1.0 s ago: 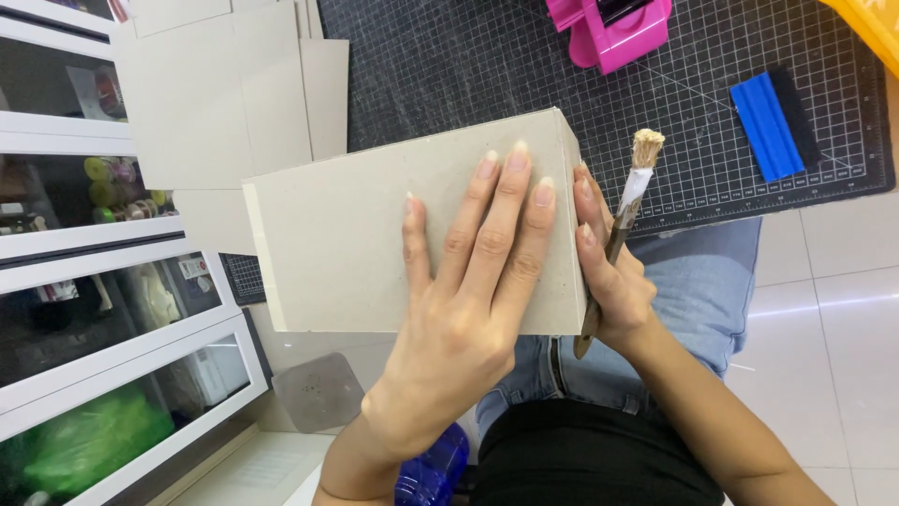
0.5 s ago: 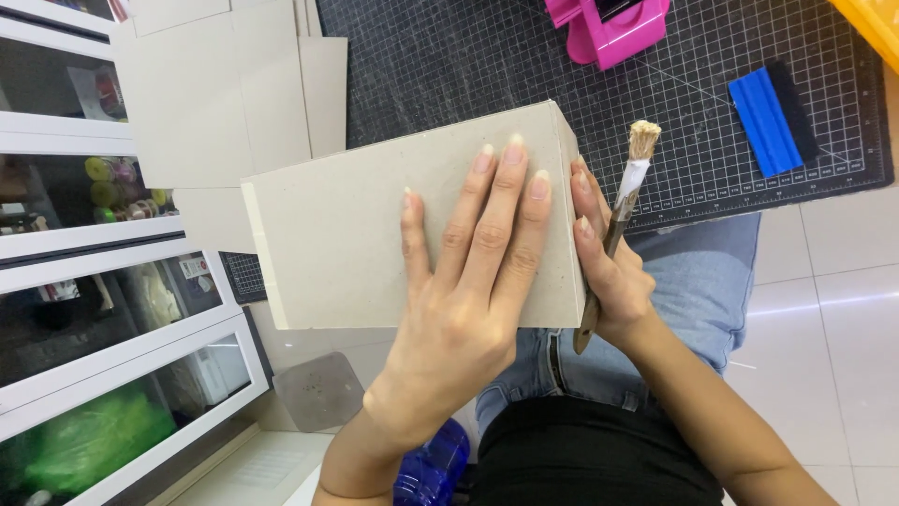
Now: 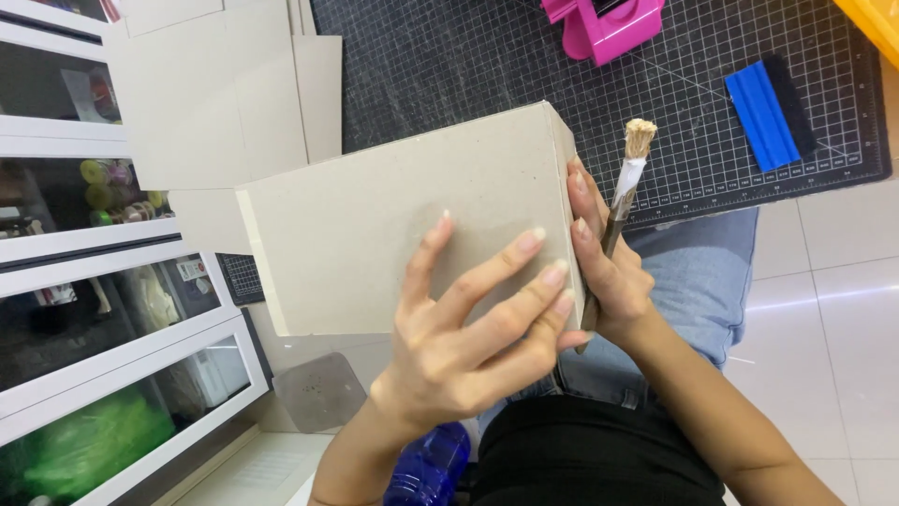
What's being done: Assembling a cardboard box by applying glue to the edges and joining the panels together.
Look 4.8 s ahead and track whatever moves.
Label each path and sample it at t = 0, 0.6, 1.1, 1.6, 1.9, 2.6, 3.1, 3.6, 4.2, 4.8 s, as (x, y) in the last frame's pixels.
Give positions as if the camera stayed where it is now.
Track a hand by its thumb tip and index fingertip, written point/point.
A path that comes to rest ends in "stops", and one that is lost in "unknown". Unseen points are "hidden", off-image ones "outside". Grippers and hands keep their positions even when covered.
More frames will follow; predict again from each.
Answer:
glue brush: (614, 228) (732, 236) (725, 309) (681, 274) (643, 314) (606, 335) (692, 249) (605, 227) (608, 167) (738, 189)
left hand: (594, 338)/(564, 315) (582, 317)/(563, 319) (555, 296)/(566, 314) (547, 299)/(564, 307) (543, 304)/(555, 320) stops
right hand: (567, 273)/(578, 226) (865, 299)/(747, 220) (846, 279)/(719, 303) (675, 328)/(663, 306) (651, 379)/(668, 356) (608, 380)/(621, 369) (748, 311)/(733, 296) (660, 213)/(639, 221) (660, 181)/(642, 174) (779, 168)/(754, 182)

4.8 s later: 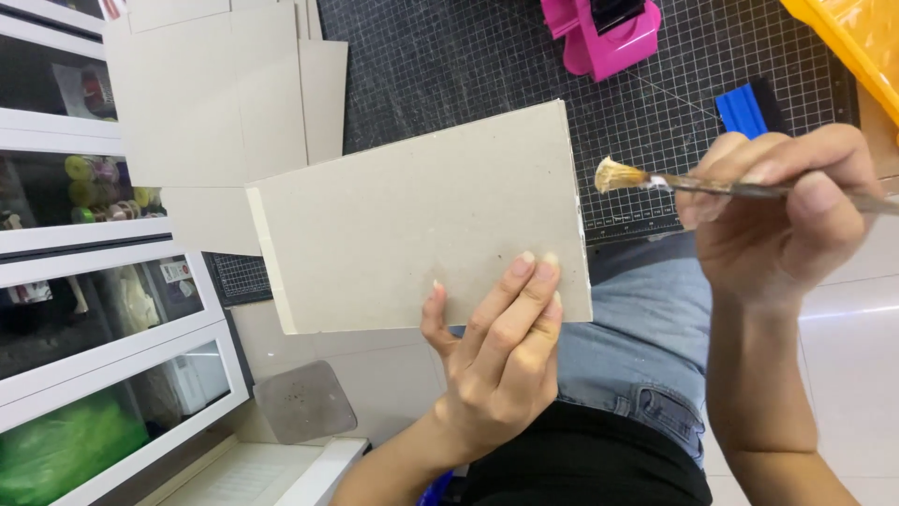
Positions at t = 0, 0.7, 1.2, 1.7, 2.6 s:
glue brush: (737, 190) (725, 153) (729, 124) (735, 119) (739, 293)
right hand: (776, 171)/(753, 183) (745, 156)/(707, 150) (736, 112)/(703, 117) (741, 100)/(712, 119) (794, 264)/(744, 281)

